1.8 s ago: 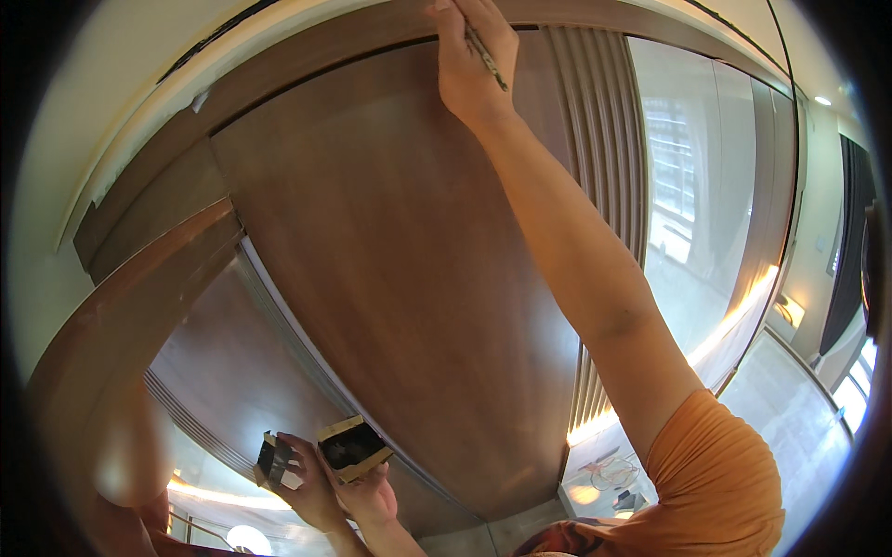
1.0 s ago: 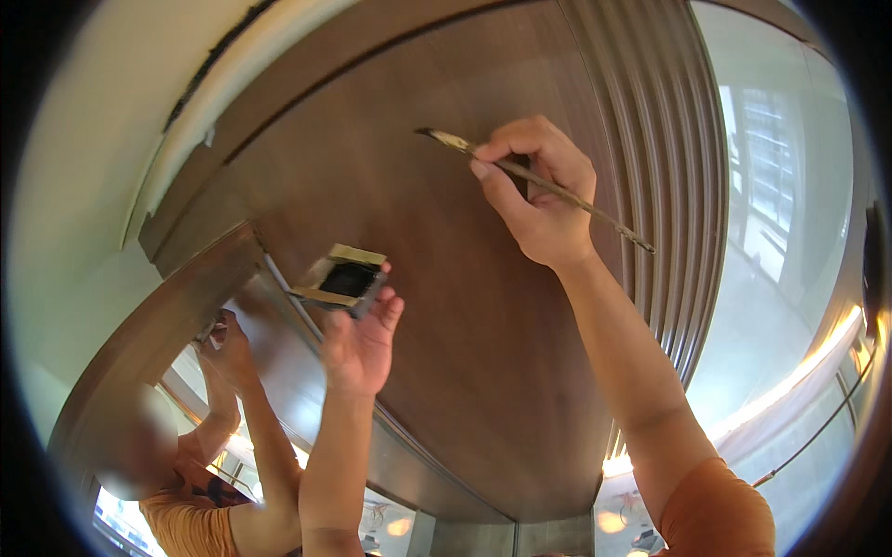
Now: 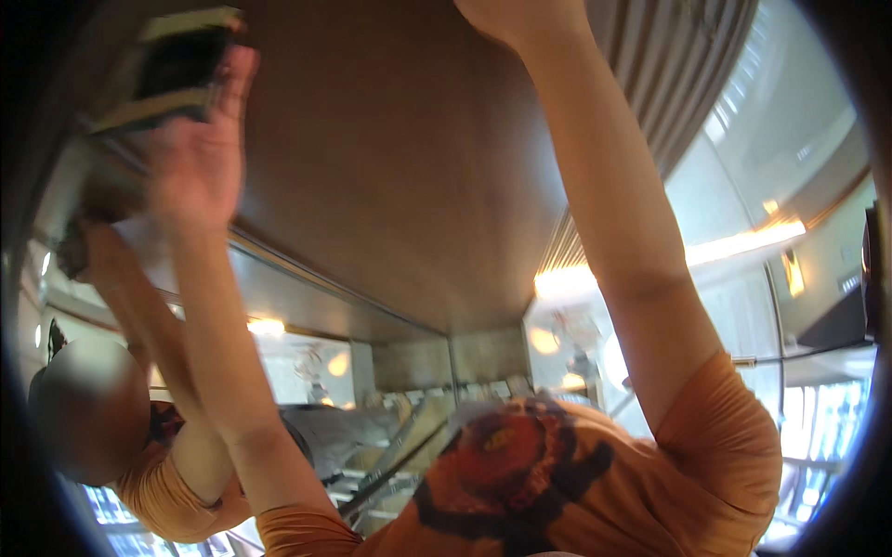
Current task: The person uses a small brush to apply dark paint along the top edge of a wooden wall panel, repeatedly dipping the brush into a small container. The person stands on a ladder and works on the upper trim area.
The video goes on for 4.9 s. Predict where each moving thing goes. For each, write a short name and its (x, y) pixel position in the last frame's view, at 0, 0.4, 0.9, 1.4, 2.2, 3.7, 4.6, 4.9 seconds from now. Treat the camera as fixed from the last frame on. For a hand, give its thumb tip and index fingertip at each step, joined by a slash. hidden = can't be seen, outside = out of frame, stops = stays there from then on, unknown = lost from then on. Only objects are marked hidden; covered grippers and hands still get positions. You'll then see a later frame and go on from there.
small taped container of dark paint: (174, 70) (231, 66) (230, 76) (234, 80) (212, 77) (226, 82) (217, 90) (234, 112)
left hand: (164, 130)/(178, 40) (254, 127)/(232, 43) (257, 130)/(229, 29) (258, 137)/(232, 29) (218, 127)/(230, 48) (228, 134)/(231, 55) (206, 154)/(230, 66) (222, 171)/(248, 87)

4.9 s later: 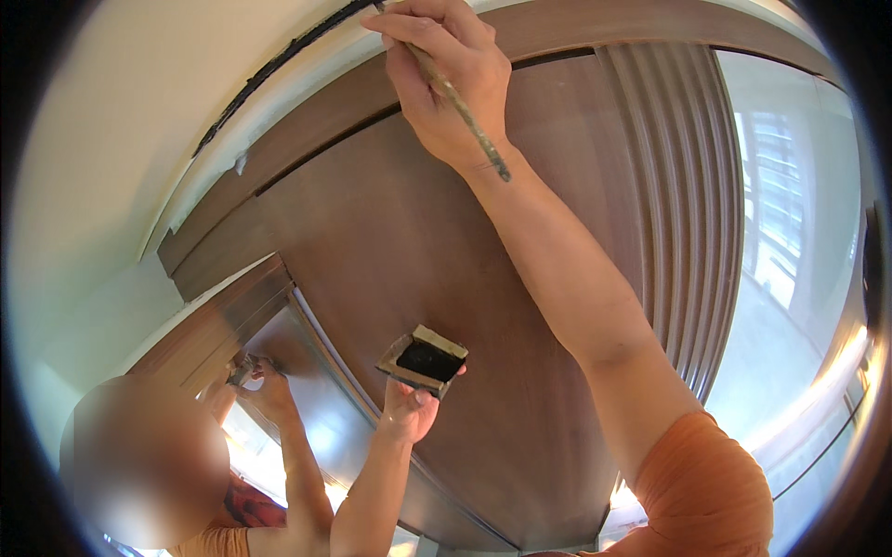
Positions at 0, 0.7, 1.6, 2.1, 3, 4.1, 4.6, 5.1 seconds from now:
thin paintbrush: (438, 78) (399, 93) (479, 88) (439, 83) (436, 89) (397, 537) (398, 524) (398, 520)
small taped container of dark paint: (425, 362) outside outside outside (292, 533) (321, 556) (328, 552) (327, 548)
left hand: (417, 399)/(431, 343) outside/(306, 524) outside/(309, 556) outside/(302, 545) outside/(280, 509) outside/(313, 522) outside/(315, 518) outside/(312, 516)
right hand: (393, 42)/(377, 23) (364, 71)/(344, 53) (454, 29)/(448, 10) (405, 47)/(393, 31) (408, 50)/(392, 31) outside outside/(358, 556) (369, 550)/(363, 552)

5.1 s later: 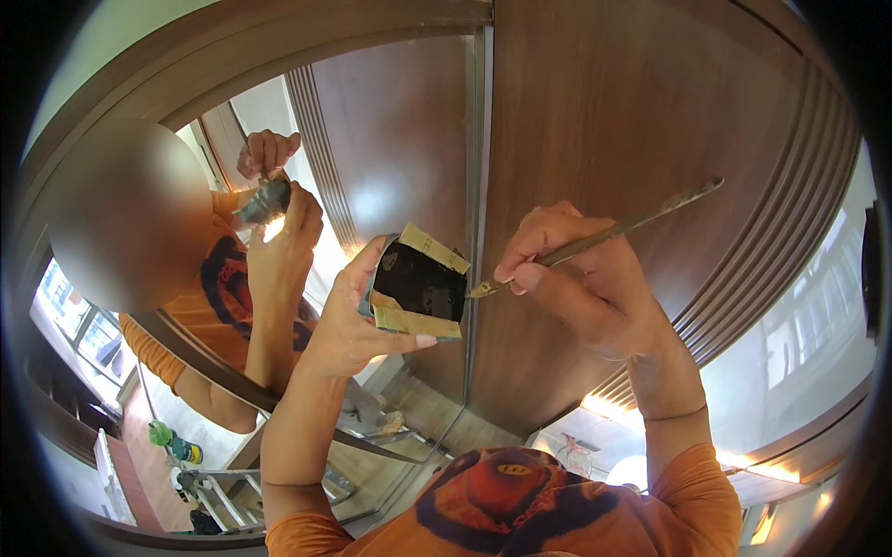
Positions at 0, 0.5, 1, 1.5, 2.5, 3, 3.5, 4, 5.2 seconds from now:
thin paintbrush: (591, 241) (739, 142) (767, 28) (771, 21) outside (723, 18) outside outside outside
small taped container of dark paint: (417, 284) (390, 275) (385, 292) (383, 299) (374, 298) hidden hidden hidden (368, 296)
left hand: (434, 344)/(416, 240) (411, 325)/(385, 249) (397, 337)/(376, 261) (411, 344)/(385, 264) (398, 347)/(375, 270) unknown
right hand: (523, 277)/(510, 279) (701, 124)/(685, 112) outside unknown

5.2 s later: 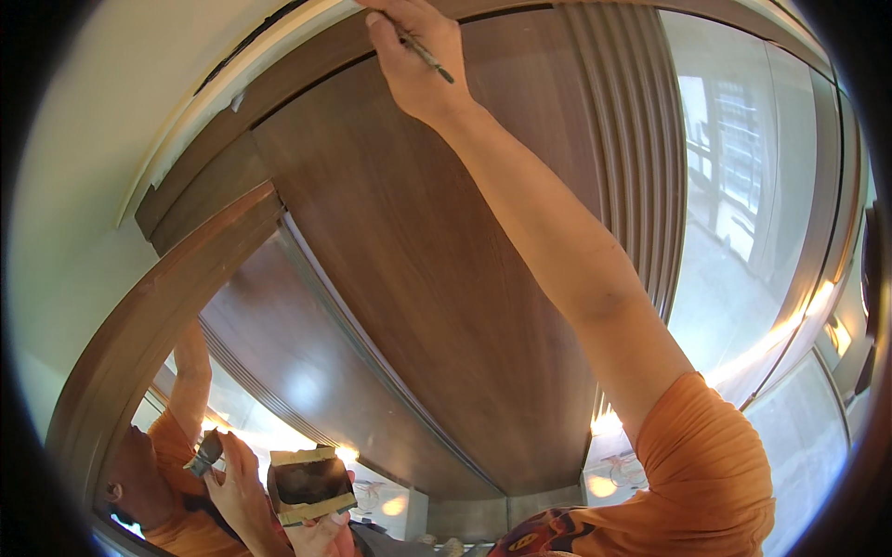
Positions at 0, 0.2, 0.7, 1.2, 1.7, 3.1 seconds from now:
thin paintbrush: (411, 40) (480, 29) (373, 60) (292, 90) (252, 103) hidden
right hand: (373, 25)/(357, 3) outside (355, 30)/(350, 2) (283, 87)/(267, 63) (241, 102)/(224, 90) unknown

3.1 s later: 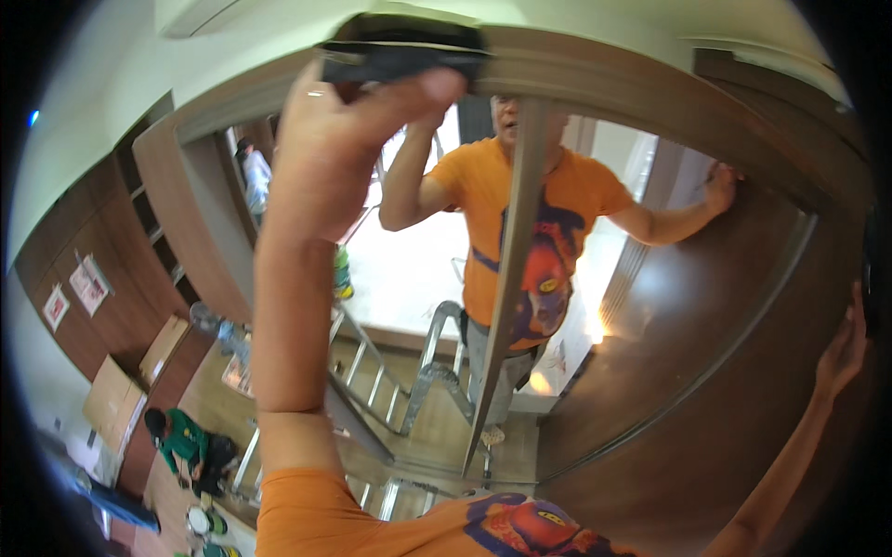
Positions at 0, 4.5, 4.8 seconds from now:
thin paintbrush: hidden (842, 320) (824, 342)
small taped container of dark paint: (404, 50) hidden outside

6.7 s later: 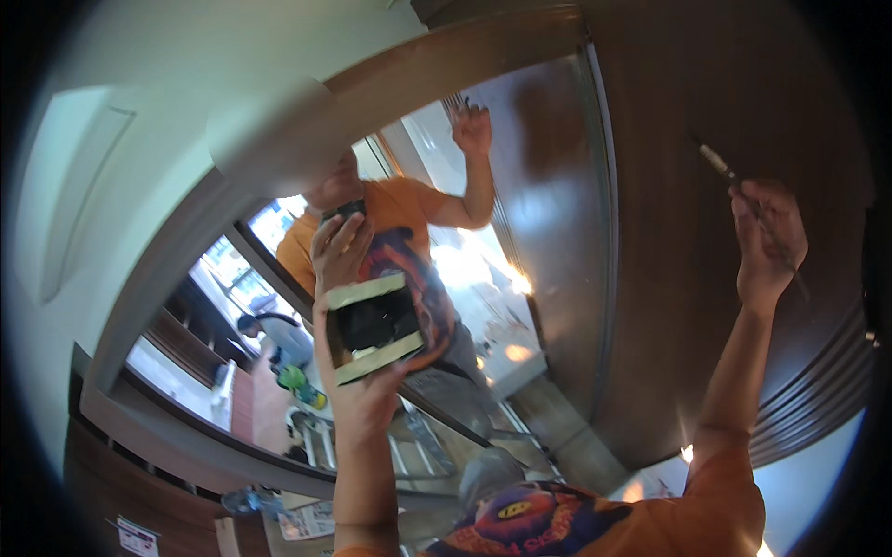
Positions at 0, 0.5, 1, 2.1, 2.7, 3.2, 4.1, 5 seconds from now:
thin paintbrush: (755, 209) (771, 220) (771, 225) (575, 342) (528, 366) (538, 363) (609, 3) outside
small taped container of dark paint: (374, 327) (461, 341) (452, 352) (441, 370) (442, 382) (448, 382) (183, 92) (182, 99)
left hand: (411, 361)/(347, 290) (493, 370)/(451, 313) (482, 377)/(441, 325) (469, 393)/(431, 342) (469, 403)/(435, 353) (472, 405)/(440, 354) (180, 90)/(197, 70) (168, 105)/(190, 86)
right hand: (740, 200)/(744, 185) (757, 218)/(756, 204) (764, 220)/(755, 206) (558, 346)/(551, 337) (493, 374)/(483, 370) (503, 374)/(496, 370) (639, 9)/outside outside

